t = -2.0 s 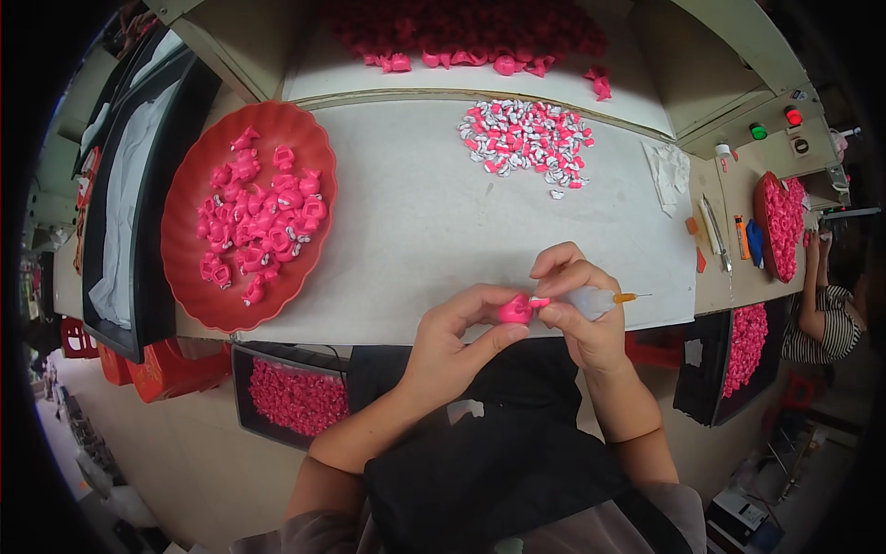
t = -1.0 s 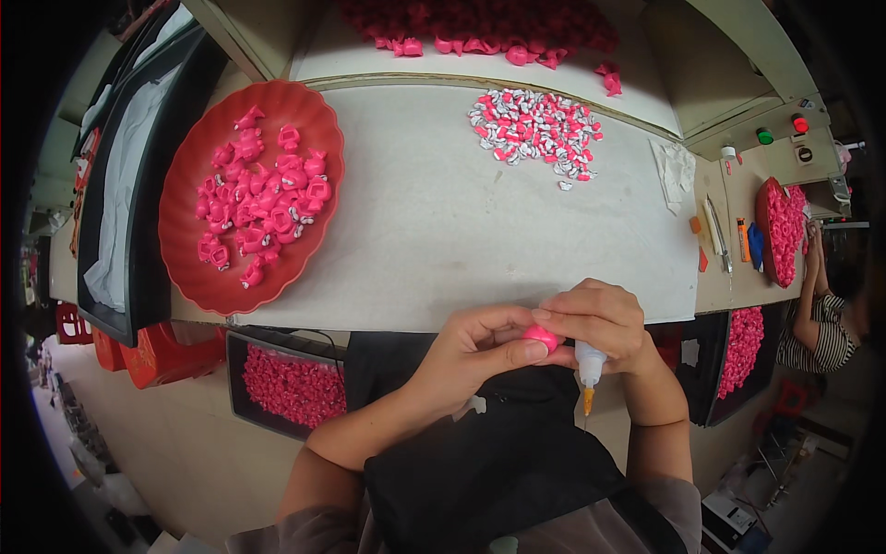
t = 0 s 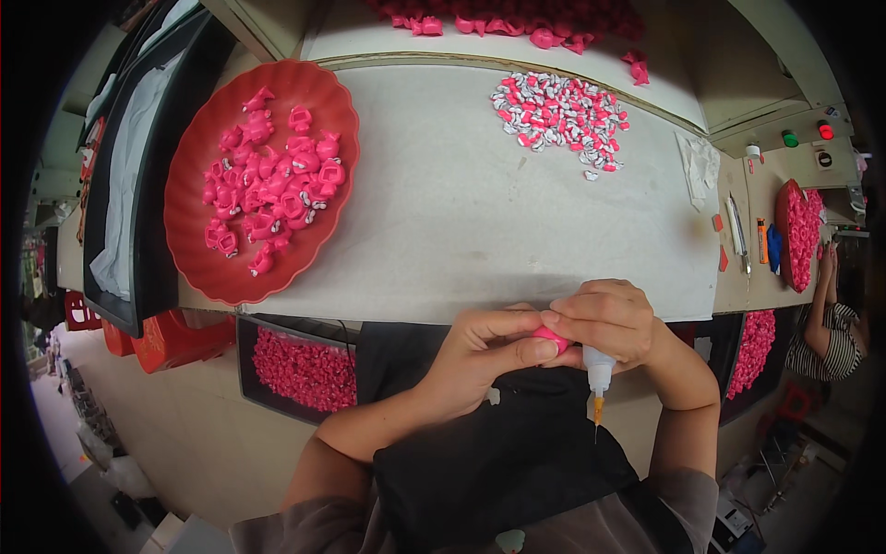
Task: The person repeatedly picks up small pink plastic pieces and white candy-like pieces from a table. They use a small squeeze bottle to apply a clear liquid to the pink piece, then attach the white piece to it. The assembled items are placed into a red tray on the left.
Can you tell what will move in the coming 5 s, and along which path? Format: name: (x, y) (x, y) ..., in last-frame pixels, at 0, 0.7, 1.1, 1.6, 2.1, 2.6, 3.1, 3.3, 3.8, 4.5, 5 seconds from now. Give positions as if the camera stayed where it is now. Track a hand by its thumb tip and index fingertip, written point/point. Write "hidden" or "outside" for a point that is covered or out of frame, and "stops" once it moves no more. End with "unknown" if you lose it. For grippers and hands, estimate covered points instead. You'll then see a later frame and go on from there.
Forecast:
small squeeze bottle with orange nozzle: (598, 364) (575, 262) (667, 286) (699, 289) (659, 373) (648, 370) (644, 374) (641, 375) (680, 144) (641, 287) (608, 337)
pink plastic piece: hidden hidden hidden (556, 226) (549, 305) (550, 302) (553, 304) (554, 305) (533, 266) (548, 291) (547, 310)
left hand: (545, 348)/(563, 332) (305, 141)/(301, 100) (569, 8)/(582, 1) (568, 228)/(572, 193) (563, 332)/(570, 285) (562, 325)/(571, 281) unknown
right hand: (548, 350)/(552, 320) (521, 266)/(550, 181) (641, 291)/(676, 241) (688, 303)/(703, 270) (617, 412)/(675, 363) (601, 401)/(661, 360) (598, 408)/(659, 366) (597, 407)/(657, 364) (657, 149)/(658, 127) (580, 290)/(585, 275) (552, 329)/(559, 297)

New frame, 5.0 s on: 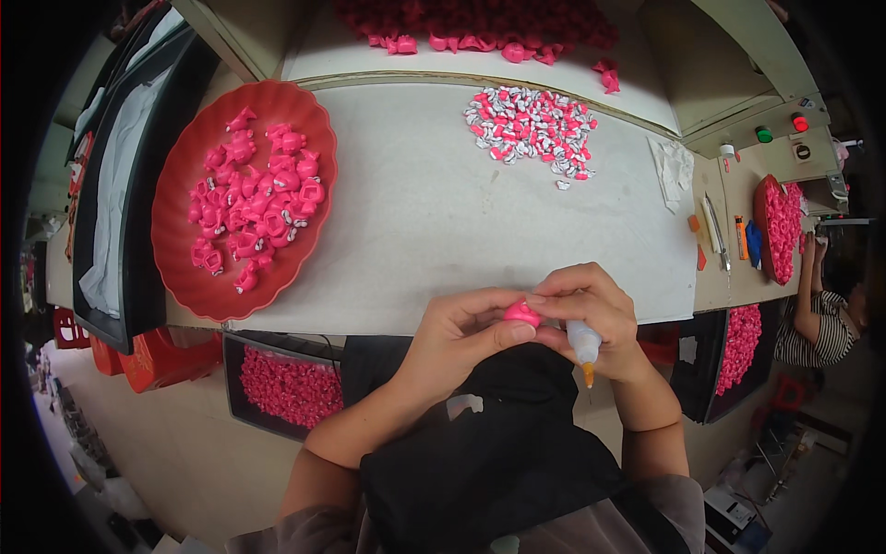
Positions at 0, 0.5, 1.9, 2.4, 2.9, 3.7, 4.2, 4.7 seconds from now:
small squeeze bottle with orange nozzle: (583, 339) (591, 364) (554, 377) (565, 277) (653, 289) (625, 369) (610, 371) (605, 375)
pink plastic piece: (522, 316) (540, 344) (506, 355) hidden hidden hidden hidden hidden
pink plastic piece: hidden hidden hidden hidden (565, 35) (511, 311) stops
left hand: (527, 328)/(538, 304) (542, 357)/(560, 332) (507, 360)/(526, 347) (296, 172)/(295, 127) (566, 41)/(564, 28) (521, 333)/(523, 292) (521, 331)/(523, 291) (521, 330)/(528, 297)
right hand: (528, 335)/(532, 302) (540, 358)/(536, 325) (507, 366)/(497, 337) (520, 279)/(540, 208) (633, 292)/(659, 254) (578, 397)/(638, 358) (562, 396)/(619, 362) (560, 404)/(615, 364)

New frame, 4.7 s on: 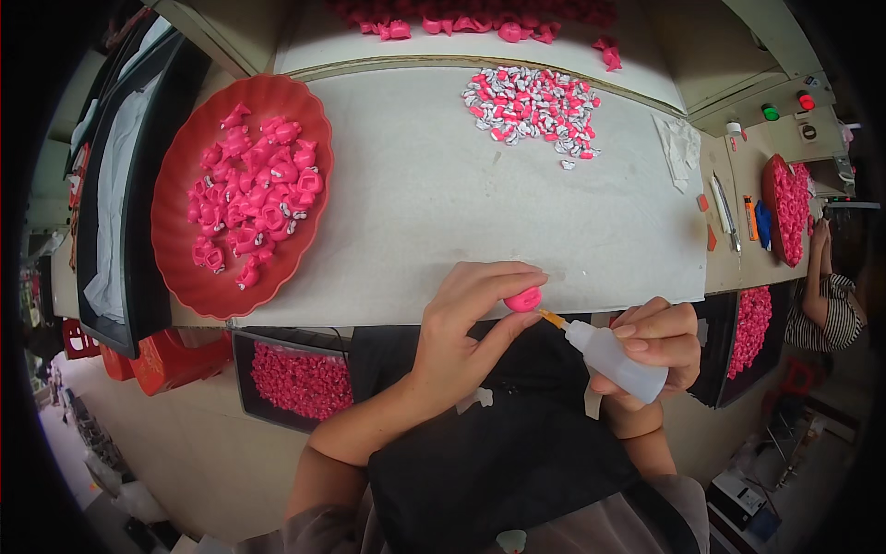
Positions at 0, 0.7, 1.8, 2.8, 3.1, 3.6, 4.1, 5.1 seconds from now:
small squeeze bottle with orange nozzle: (619, 360) (621, 102) (590, 321) (573, 357) (519, 364) (549, 263) (663, 293) (589, 282)
pink plastic piece: (522, 298) (509, 270) (529, 303) (525, 348) (477, 357) hidden hidden hidden
left hand: (531, 315)/(537, 280) (518, 291)/(523, 259) (537, 320)/(546, 290) (519, 351)/(542, 337) (469, 355)/(495, 344) (271, 164)/(268, 120) (542, 3)/outside (533, 304)/(530, 239)
right hand: (572, 391)/(628, 349) (602, 105)/(606, 97) (534, 315)/(539, 292) (528, 363)/(518, 330) (487, 365)/(474, 340) (488, 270)/(500, 197) (624, 285)/(648, 251) (591, 290)/(589, 242)

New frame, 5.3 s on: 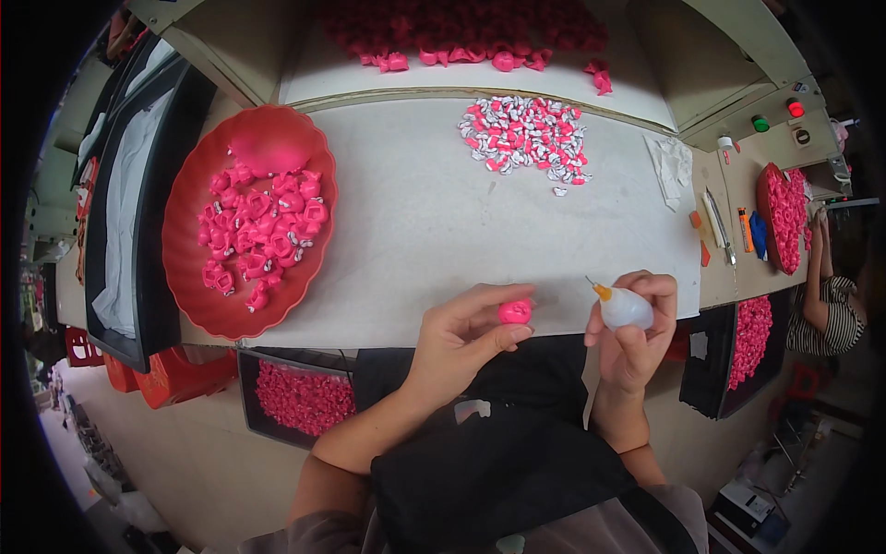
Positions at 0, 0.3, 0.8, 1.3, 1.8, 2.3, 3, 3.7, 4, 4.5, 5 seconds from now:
small squeeze bottle with orange nozzle: (626, 310) (636, 361) (604, 374) (609, 375) (666, 265) (609, 119) (642, 163) (572, 338) (580, 362) (574, 370) (553, 370)
pink plastic piece: (515, 312) (516, 309) (514, 312) (520, 317) (492, 299) (500, 292) (506, 299) (520, 322) (532, 346) (528, 352) (505, 353)
left hand: (518, 332)/(522, 281) (515, 328)/(523, 291) (514, 329)/(523, 295) (526, 334)/(532, 303) (498, 318)/(503, 282) (504, 311)/(510, 279) (510, 319)/(512, 287) (523, 329)/(536, 307) (536, 355)/(553, 332) (526, 357)/(546, 341) (503, 355)/(525, 342)
right hand: (624, 331)/(629, 293) (594, 389)/(648, 347) (562, 400)/(615, 368) (566, 400)/(622, 369) (640, 269)/(670, 244) (582, 116)/(590, 110) (598, 157)/(597, 155) (526, 340)/(525, 305) (536, 356)/(529, 326) (530, 364)/(521, 331) (511, 367)/(494, 334)

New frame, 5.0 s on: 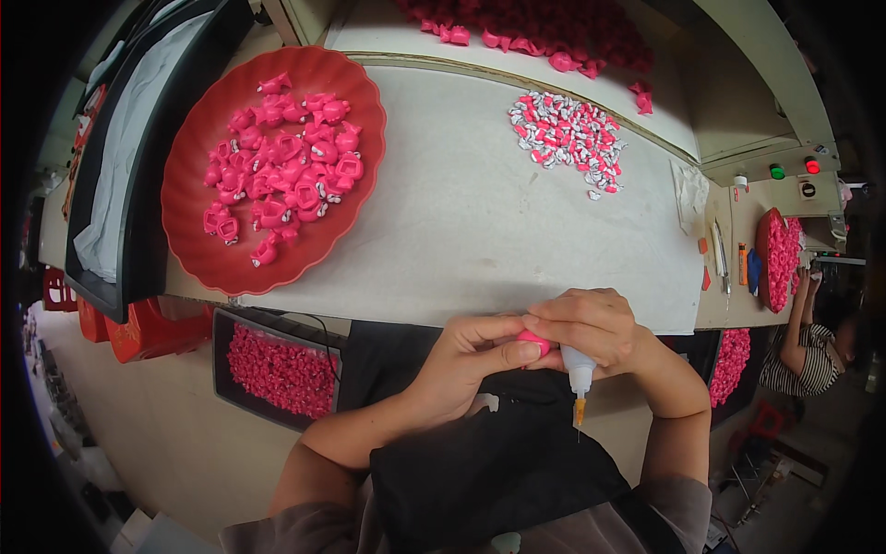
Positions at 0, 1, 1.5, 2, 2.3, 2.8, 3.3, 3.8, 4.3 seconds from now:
small squeeze bottle with orange nozzle: (579, 364) (573, 332) (628, 309) (658, 320) (657, 302) (684, 311) (634, 365) (622, 366) (624, 365)
pink plastic piece: (533, 342) (506, 316) hidden hidden hidden hidden hidden hidden hidden
pink plastic piece: hidden hidden hidden hidden (576, 47) (540, 276) (527, 288) (533, 295) (537, 299)
left hand: (534, 344)/(554, 334) (512, 331)/(516, 296) (340, 147)/(351, 77) (596, 45)/(603, 34) (589, 44)/(575, 33) (535, 278)/(551, 246) (527, 309)/(534, 272) (531, 311)/(544, 279) (534, 318)/(547, 287)
right hand: (533, 358)/(528, 321) (521, 323)/(536, 286) (587, 295)/(610, 270) (623, 302)/(646, 283) (629, 298)/(658, 266) (675, 325)/(689, 300) (593, 386)/(648, 358) (578, 386)/(635, 361) (581, 388)/(636, 360)

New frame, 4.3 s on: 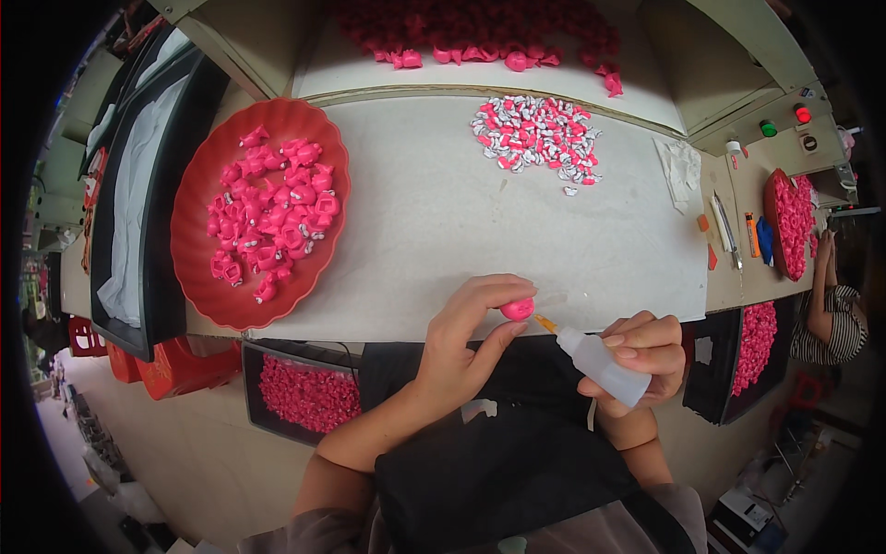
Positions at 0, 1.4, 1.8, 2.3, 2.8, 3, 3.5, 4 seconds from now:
small squeeze bottle with orange nozzle: (606, 366) (605, 302) (579, 334) (582, 331) (595, 375) (589, 375) (539, 367) (416, 292)
pink plastic piece: (516, 306) (520, 297) (513, 308) (534, 323) (545, 362) (537, 361) (493, 355) (284, 226)
small white and pink piece: hidden (546, 292) (525, 304) (539, 312) hidden hidden hidden hidden
left hand: (517, 325)/(523, 293) (526, 317)/(526, 283) (522, 328)/(523, 294) (533, 330)/(546, 309) (546, 371)/(558, 349) (541, 371)/(553, 348) (490, 361)/(508, 353) (295, 243)/(287, 207)
right hand: (562, 392)/(618, 359) (551, 300)/(554, 284) (532, 316)/(530, 297) (536, 338)/(533, 296) (544, 376)/(538, 346) (539, 376)/(532, 346) (496, 373)/(480, 337) (369, 300)/(349, 235)

